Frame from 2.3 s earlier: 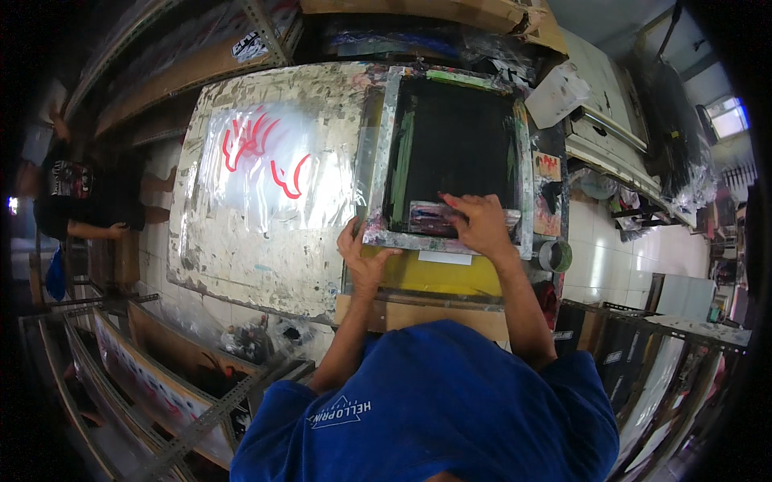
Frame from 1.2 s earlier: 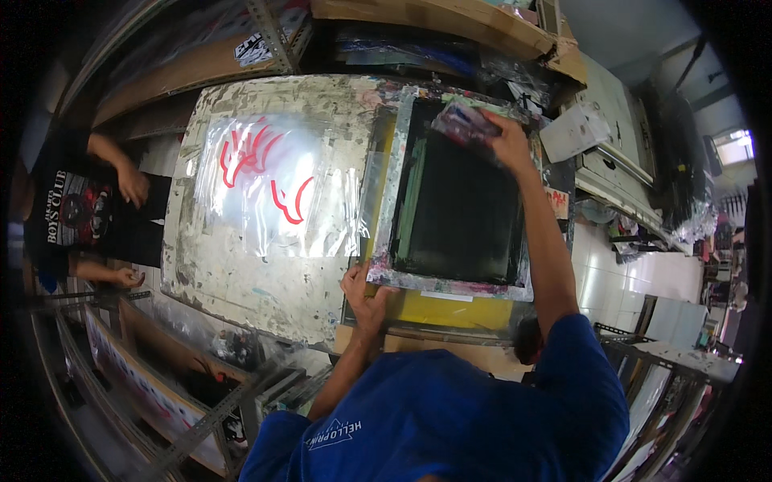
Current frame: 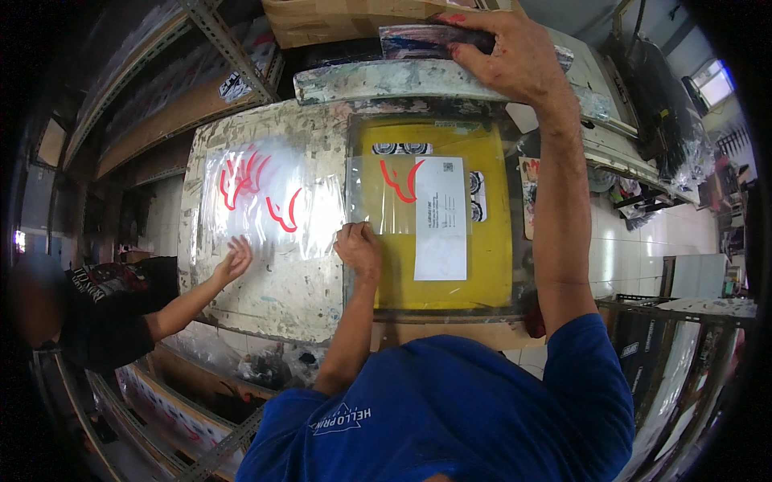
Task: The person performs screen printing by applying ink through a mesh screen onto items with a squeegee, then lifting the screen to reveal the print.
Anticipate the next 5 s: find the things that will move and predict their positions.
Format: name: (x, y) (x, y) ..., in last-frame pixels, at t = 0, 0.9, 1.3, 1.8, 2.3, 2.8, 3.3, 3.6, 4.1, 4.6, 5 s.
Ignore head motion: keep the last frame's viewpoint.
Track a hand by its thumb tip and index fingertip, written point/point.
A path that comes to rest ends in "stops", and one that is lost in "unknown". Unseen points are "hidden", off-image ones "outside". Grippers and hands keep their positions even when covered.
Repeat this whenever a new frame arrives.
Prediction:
ink-stained screen printing frame: (428, 80) (440, 72) (438, 70) (432, 69) (426, 69) (424, 69) (436, 132) (439, 167) (440, 176) stops
ink-stained squeegee: (437, 42) (448, 36) (447, 36) (445, 31) (440, 32) (442, 33) (445, 99) (453, 215) (446, 198) (440, 102) (448, 129)
clear plastic bag with red print: (404, 195) (327, 213) (179, 199) (179, 199) hidden hidden hidden hidden hidden hidden hidden
clear plastic bag with red print: (289, 219) (289, 219) (296, 222) (376, 221) (401, 195) (408, 192) (333, 190) stops
left hand: (369, 227)/(364, 225) (273, 241)/(267, 242) (326, 238)/(313, 229) (402, 242)/(387, 217) (418, 223)/(410, 196) (430, 220)/(422, 195) (409, 207)/(358, 169) (392, 261)/(357, 229) (391, 277)/(366, 256) stops
right hand: (463, 49)/(454, 22) (468, 41)/(468, 14) (468, 42)/(463, 15) (472, 37)/(467, 11) (465, 40)/(459, 13) (472, 37)/(458, 18) (460, 111)/(455, 74) (449, 218)/(439, 194) (448, 210)/(435, 178) (446, 106)/(431, 88) (458, 137)/(452, 112)

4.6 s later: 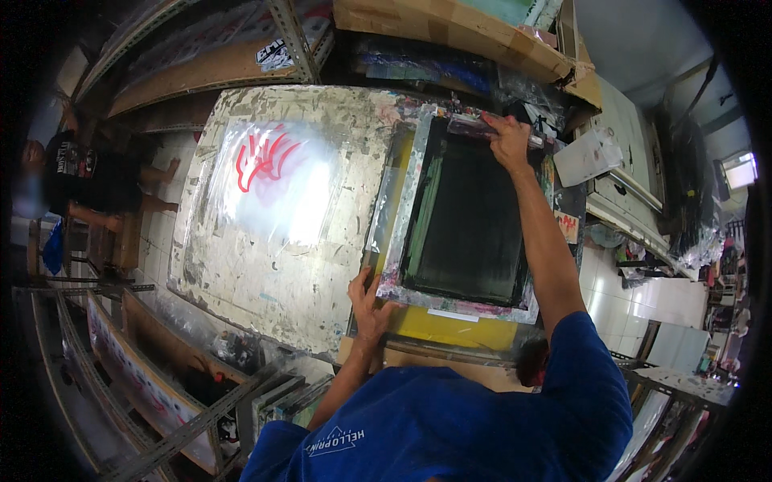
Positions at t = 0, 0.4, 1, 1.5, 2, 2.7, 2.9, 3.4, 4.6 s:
ink-stained screen printing frame: (473, 211) (470, 210) (525, 185) (525, 122) (520, 114) (515, 117) (514, 115) (521, 109) (523, 112)
ink-stained squeegee: (489, 130) (494, 164) (527, 147) (541, 85) (544, 86) (544, 87) (543, 85) stops
clear plastic bag with red print: (385, 207) (385, 207) (385, 207) (448, 223) (315, 237) (220, 163) (220, 163) hidden hidden
clear plastic bag with red print: hidden hidden hidden hidden hidden (278, 179) (277, 180) (377, 256) (426, 222)
left hand: (400, 302)/(380, 274) (401, 300)/(378, 273) (390, 217)/(364, 193) (389, 237)/(387, 238) (260, 263)/(262, 261) (279, 214)/(272, 209) (278, 213)/(276, 213) (402, 264)/(396, 235) (437, 244)/(425, 205)
right hand: (494, 137)/(484, 114) (502, 175)/(503, 148) (544, 176)/(546, 125) (570, 102)/(564, 67) (572, 102)/(567, 68) (571, 104)/(572, 74) (569, 103)/(571, 74) (571, 101)/(567, 68) (580, 101)/(566, 68)

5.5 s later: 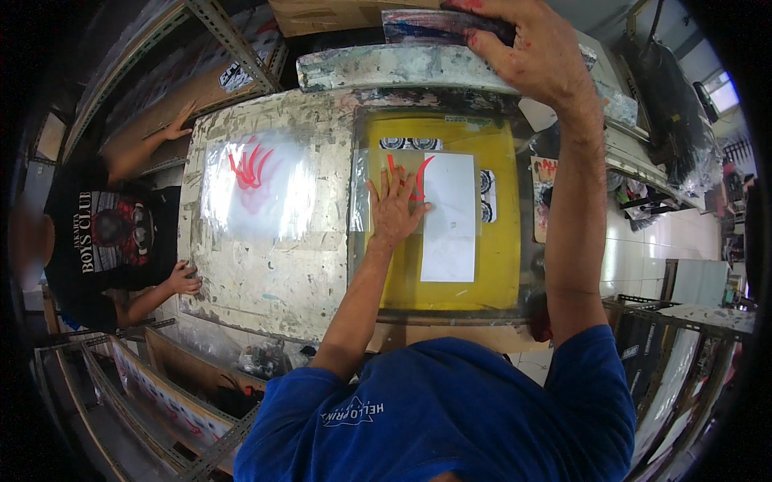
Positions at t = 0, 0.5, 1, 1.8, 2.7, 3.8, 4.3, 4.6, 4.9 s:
ink-stained screen printing frame: (434, 66) (445, 153) (449, 175) (443, 176) (439, 116) (442, 69) (440, 67) (437, 67) (435, 63)
ink-stained squeegee: (444, 29) (446, 175) (450, 233) (440, 96) (445, 76) (460, 31) (454, 30) (453, 28) (447, 27)
clear plastic bag with red print: (413, 193) (387, 195) (362, 197) (362, 197) (362, 197) (249, 227) (179, 168) hidden hidden
clear plastic bag with red print: hidden hidden hidden hidden hidden hidden (259, 187) (359, 202) (405, 192)
left hand: (429, 205)/(410, 172) (392, 234)/(334, 190) (393, 273)/(368, 252) (390, 278)/(366, 256) (359, 208)/(337, 199) (245, 230)/(229, 227) (294, 190)/(292, 190) (391, 223)/(380, 203) (431, 227)/(428, 201)
right hand: (482, 35)/(470, 10) (461, 186)/(454, 153) (448, 244)/(435, 214) (449, 100)/(439, 79) (474, 96)/(465, 51) (485, 40)/(489, 12) (478, 40)/(469, 10) (483, 35)/(477, 6) (479, 32)/(476, 2)

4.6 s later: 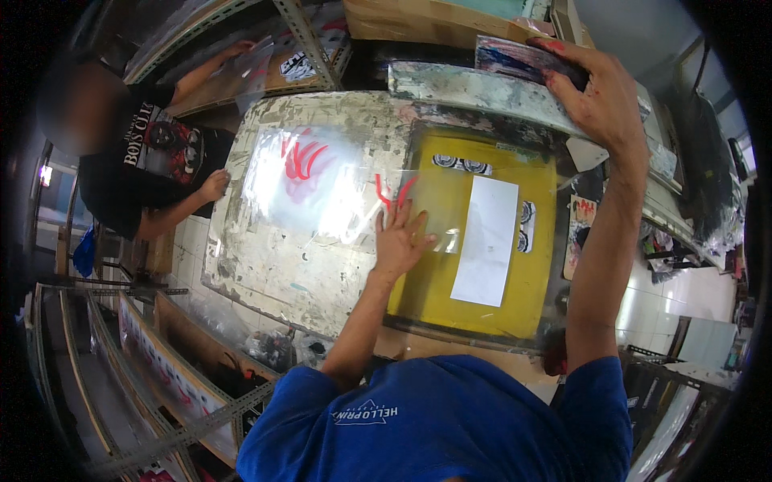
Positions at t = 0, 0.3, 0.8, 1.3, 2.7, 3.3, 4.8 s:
ink-stained screen printing frame: (509, 96) (508, 93) (509, 97) (508, 97) (489, 201) (491, 199) (511, 85)
ink-stained squeegee: (528, 63) (523, 61) (523, 63) (523, 62) (502, 175) (502, 125) (533, 54)
clear plastic bag with red print: (404, 211) (449, 209) (455, 207) (457, 210) (402, 201) (402, 201) (411, 201)
left hand: (432, 237)/(424, 216) (468, 248)/(470, 222) (481, 243)/(483, 217) (486, 245)/(487, 218) (424, 292)/(405, 265) (423, 290)/(402, 264) (350, 223)/(354, 225)
right hand: (554, 75)/(551, 46) (551, 71)/(551, 42) (548, 74)/(546, 44) (550, 76)/(549, 46) (502, 187)/(496, 156) (512, 139)/(508, 116) (560, 68)/(553, 40)

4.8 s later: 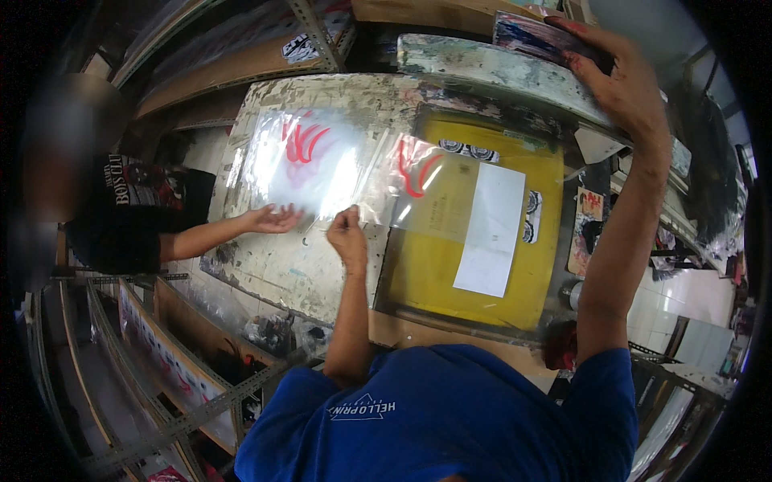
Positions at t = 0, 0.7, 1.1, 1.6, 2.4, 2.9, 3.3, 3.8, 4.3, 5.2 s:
ink-stained screen printing frame: (525, 72) (522, 75) (523, 72) (523, 72) (524, 70) (522, 72) (522, 73) (520, 140) (499, 188) (497, 189)
ink-stained squeegee: (549, 42) (552, 44) (552, 42) (550, 43) (546, 38) (546, 40) (545, 42) (536, 106) (495, 251) (513, 109)
clear plastic bag with red print: (416, 187) (255, 151) (255, 151) hidden hidden hidden hidden hidden hidden hidden
clear plastic bag with red print: hidden (314, 166) (311, 165) (338, 176) (461, 200) (462, 197) (462, 198) (409, 188) stops
left hand: (352, 207)/(357, 210) (327, 213)/(321, 205) (327, 205)/(317, 196) (361, 204)/(357, 200) (479, 238)/(484, 211) (481, 233)/(486, 206) (487, 233)/(488, 205) (473, 216)/(428, 166) (428, 273)/(407, 242) (423, 279)/(406, 252)
right hand: (576, 58)/(569, 29) (571, 53)/(570, 29) (572, 53)/(573, 29) (572, 54)/(566, 27) (573, 54)/(561, 27) (576, 56)/(560, 30) (573, 57)/(559, 29) (549, 127)/(550, 89) (488, 260)/(484, 228) (520, 121)/(516, 99)

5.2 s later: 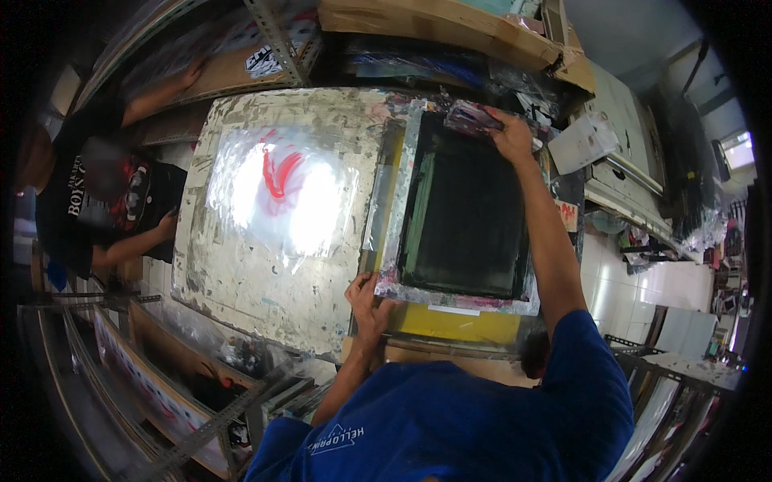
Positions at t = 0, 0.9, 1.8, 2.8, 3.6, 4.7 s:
ink-stained screen printing frame: (468, 205) (501, 122) (499, 94) (497, 96) (493, 100) (470, 205)
ink-stained squeegee: (482, 120) (522, 84) (531, 63) (529, 61) (523, 64) (467, 272)
clear plastic bag with red print: (378, 207) (429, 218) (255, 197) (255, 197) hidden hidden
clear plastic bag with red print: hidden hidden hidden (385, 233) (428, 214) (379, 208)
left hand: (397, 300)/(377, 275) (382, 241)/(374, 234) (289, 245)/(274, 236) (418, 263)/(411, 237) (445, 247)/(451, 218) (404, 294)/(378, 265)
right hand: (490, 133)/(486, 110) (551, 98)/(548, 57) (556, 79)/(550, 48) (561, 82)/(551, 54) (560, 83)/(547, 58) (460, 278)/(454, 247)

